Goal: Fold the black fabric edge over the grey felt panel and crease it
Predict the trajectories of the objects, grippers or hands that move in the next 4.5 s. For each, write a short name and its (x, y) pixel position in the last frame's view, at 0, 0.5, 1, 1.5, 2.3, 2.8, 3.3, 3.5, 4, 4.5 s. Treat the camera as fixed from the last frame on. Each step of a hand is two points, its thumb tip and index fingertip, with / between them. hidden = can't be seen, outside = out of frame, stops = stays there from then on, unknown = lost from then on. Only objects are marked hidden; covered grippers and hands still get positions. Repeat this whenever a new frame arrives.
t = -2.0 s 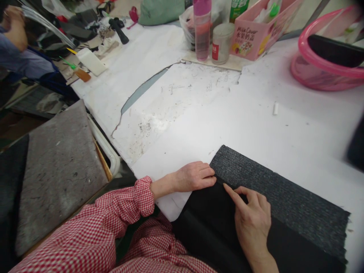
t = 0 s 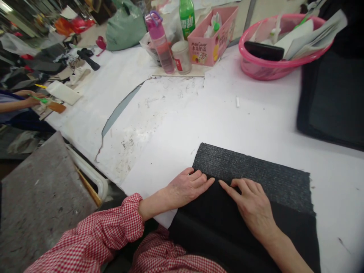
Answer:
black fabric sheet: (242, 229) (244, 231) (246, 230) (246, 230) (250, 233) (250, 233) stops
left hand: (203, 185)/(214, 179) (206, 188)/(219, 182) (213, 191)/(226, 185) (221, 193)/(235, 188) (232, 197)/(249, 193) (242, 200)/(258, 198) (253, 206)/(272, 204) (259, 208)/(276, 206) (267, 212)/(285, 210) (281, 218)/(296, 215)
right hand: (232, 191)/(221, 181) (247, 196)/(235, 187) (250, 198)/(238, 188) (264, 204)/(249, 194) (277, 210)/(263, 200) (289, 215)/(274, 204) (301, 219)/(284, 208) (310, 222)/(291, 211) (315, 227)/(296, 213) (335, 234)/(312, 219)

